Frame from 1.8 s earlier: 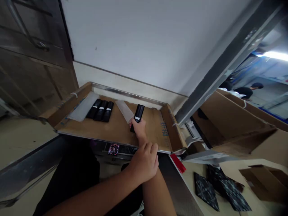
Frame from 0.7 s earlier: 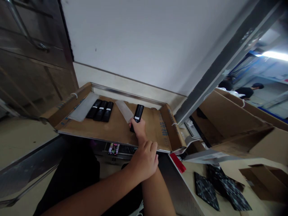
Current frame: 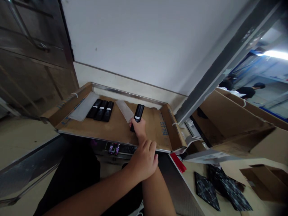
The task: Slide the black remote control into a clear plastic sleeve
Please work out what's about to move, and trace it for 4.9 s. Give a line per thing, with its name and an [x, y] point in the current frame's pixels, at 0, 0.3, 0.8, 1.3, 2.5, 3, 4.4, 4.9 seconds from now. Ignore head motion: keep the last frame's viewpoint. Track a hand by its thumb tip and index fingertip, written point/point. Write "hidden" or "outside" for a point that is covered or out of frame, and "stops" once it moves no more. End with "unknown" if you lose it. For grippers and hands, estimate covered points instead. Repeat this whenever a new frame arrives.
left hand: [156, 155]/[158, 149] [156, 156]/[158, 151] [156, 155]/[158, 149] [156, 156]/[158, 150] [130, 122]/[131, 120] [128, 119]/[128, 119] [132, 118]/[132, 117] [133, 119]/[132, 119]

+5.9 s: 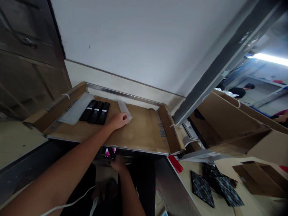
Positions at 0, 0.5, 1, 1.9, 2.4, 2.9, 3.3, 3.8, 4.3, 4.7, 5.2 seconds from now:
black remote control: hidden hidden hidden [140, 142] [133, 129] [132, 130] [132, 129] [129, 129] [131, 130] stops
right hand: [112, 159]/[111, 158] [118, 153]/[117, 147] [116, 153]/[117, 147] [137, 138]/[136, 141] [130, 125]/[131, 130] [128, 127]/[131, 132] [128, 125]/[132, 130] [126, 128]/[128, 128] [127, 128]/[128, 126] [129, 126]/[130, 126] [130, 125]/[131, 124]

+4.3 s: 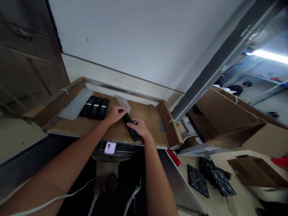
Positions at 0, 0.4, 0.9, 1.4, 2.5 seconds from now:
left hand: [126, 111]/[126, 112] [125, 112]/[127, 112] [124, 114]/[127, 112] [126, 114]/[130, 112] [127, 119]/[128, 119]
right hand: [127, 124]/[128, 122] [129, 122]/[130, 122] [130, 121]/[130, 120] [131, 123]/[132, 115] [130, 118]/[133, 119]

